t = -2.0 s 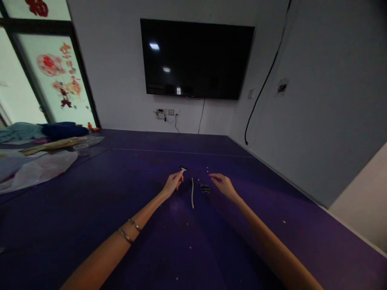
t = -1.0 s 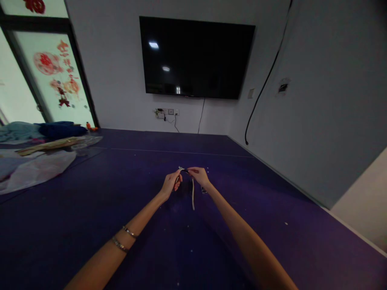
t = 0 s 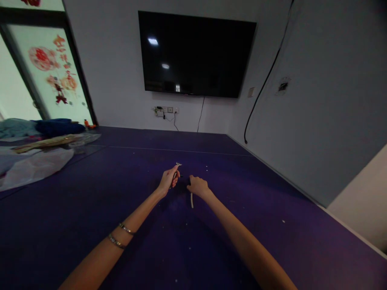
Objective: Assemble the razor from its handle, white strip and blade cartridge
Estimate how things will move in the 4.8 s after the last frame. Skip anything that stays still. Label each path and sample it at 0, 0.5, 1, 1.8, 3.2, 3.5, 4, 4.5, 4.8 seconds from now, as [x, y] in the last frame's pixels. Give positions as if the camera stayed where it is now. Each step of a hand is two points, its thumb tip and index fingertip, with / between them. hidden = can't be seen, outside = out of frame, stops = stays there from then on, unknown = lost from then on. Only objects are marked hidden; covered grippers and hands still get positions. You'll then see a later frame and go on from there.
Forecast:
black and silver razor handle: [175, 175] [176, 177] [184, 176] [189, 181] [191, 182] stops
long white strip: [192, 195] [193, 195] [207, 169] stops
left hand: [177, 167]/[179, 176] [178, 168]/[181, 177] [188, 171]/[190, 172] [194, 182]/[192, 180] [196, 183]/[196, 180] stops
right hand: [190, 185]/[190, 180] [194, 188]/[191, 177] [211, 174]/[208, 172] [217, 175]/[211, 173] stops

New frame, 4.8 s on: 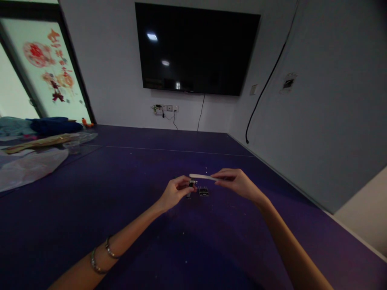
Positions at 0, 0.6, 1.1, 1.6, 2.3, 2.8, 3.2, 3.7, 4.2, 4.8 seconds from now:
black and silver razor handle: [190, 188] [190, 188] [189, 188] [189, 188] [190, 188] [185, 181] [185, 181] [188, 184] stops
long white strip: [208, 177] [206, 178] [209, 177] [210, 177] [211, 178] [210, 170] [206, 191] [207, 202] [204, 210] [203, 208]
left hand: [195, 189]/[194, 185] [194, 189]/[193, 184] [194, 188]/[193, 184] [194, 188]/[193, 184] [194, 188]/[193, 185] [191, 182]/[188, 181] [186, 177]/[190, 180] [190, 181]/[192, 182] [192, 184]/[192, 185] [194, 187]/[193, 186]
right hand: [216, 183]/[210, 178] [215, 183]/[210, 178] [218, 182]/[212, 177] [218, 182]/[212, 177] [218, 183]/[213, 178] [211, 174]/[206, 167] [206, 186]/[201, 178] [207, 197]/[204, 186] [205, 201]/[204, 190] [204, 202]/[203, 191]

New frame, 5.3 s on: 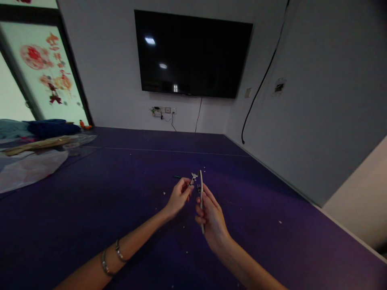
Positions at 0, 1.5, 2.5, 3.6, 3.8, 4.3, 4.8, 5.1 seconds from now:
black and silver razor handle: [190, 184] [185, 189] [188, 189] [189, 195] [189, 197] [189, 195] [186, 191] [186, 192]
long white strip: [201, 201] [218, 188] [207, 184] [209, 188] [208, 189] [208, 190] [208, 185] [198, 197]
left hand: [194, 185]/[192, 185] [188, 181]/[192, 183] [189, 184]/[193, 190] [193, 191]/[192, 197] [193, 192]/[193, 198] [193, 191]/[192, 196] [189, 186]/[192, 189] [190, 186]/[192, 188]
right hand: [202, 195]/[201, 186] [218, 181]/[212, 178] [209, 186]/[207, 193] [208, 188]/[205, 195] [206, 190]/[204, 196] [207, 189]/[204, 196] [206, 177]/[202, 176] [197, 185]/[192, 187]

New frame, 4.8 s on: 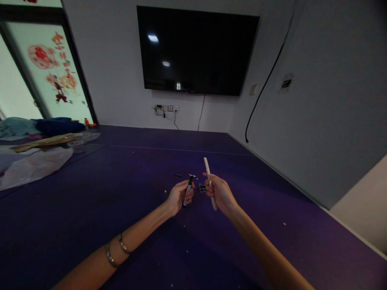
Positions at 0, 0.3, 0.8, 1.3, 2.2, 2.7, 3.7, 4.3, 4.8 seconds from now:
long white strip: [210, 184] [199, 196] [197, 199] [194, 204] [191, 213] [193, 208] [194, 211] [194, 207] [203, 182]
right hand: [209, 176]/[204, 175] [198, 184]/[194, 186] [196, 189]/[190, 195] [194, 196]/[189, 204] [191, 199]/[188, 210] [193, 197]/[189, 206] [194, 199]/[190, 209] [194, 199]/[189, 209] [202, 178]/[198, 182]

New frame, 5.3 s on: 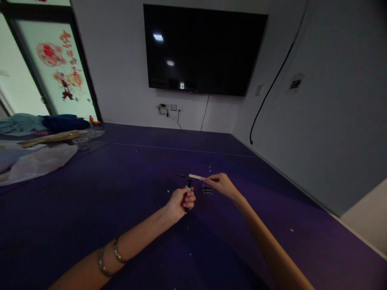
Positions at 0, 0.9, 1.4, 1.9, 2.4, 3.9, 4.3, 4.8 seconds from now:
long white strip: [204, 180] [206, 181] [207, 181] [210, 177] [209, 178] [212, 178] [210, 180] [212, 188]
left hand: [188, 188]/[191, 189] [190, 190]/[192, 190] [190, 189]/[192, 190] [190, 186]/[193, 189] [193, 185]/[197, 190] [192, 185]/[195, 190] [194, 187]/[196, 193] [196, 189]/[198, 196]
right hand: [204, 179]/[205, 187] [206, 181]/[205, 184] [207, 182]/[206, 185] [210, 177]/[209, 182] [212, 180]/[209, 182] [214, 181]/[214, 189] [212, 182]/[212, 191] [213, 187]/[215, 196]

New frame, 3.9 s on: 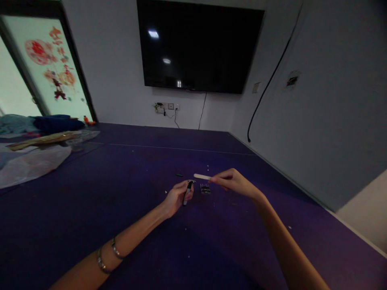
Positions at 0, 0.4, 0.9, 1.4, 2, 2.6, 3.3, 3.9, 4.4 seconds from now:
long white strip: [210, 178] [208, 180] [210, 188] [218, 171] [200, 203] stops
black blade cartridge: [205, 185] [205, 185] [205, 185] [205, 185] [205, 185] [205, 185] [205, 186] [205, 181] [205, 177]
left hand: [191, 185]/[193, 190] [192, 187]/[194, 193] [194, 190]/[197, 196] [187, 181]/[189, 184] [187, 180]/[189, 183] [187, 182]/[189, 185] [188, 186]/[191, 189] [189, 187]/[191, 190] [190, 184]/[194, 187]
right hand: [212, 181]/[212, 189] [210, 182]/[210, 191] [212, 187]/[214, 196] [214, 168]/[214, 179] [201, 195]/[203, 197] [199, 193]/[203, 197] [207, 188]/[204, 187] [211, 183]/[207, 182] [211, 179]/[206, 176]

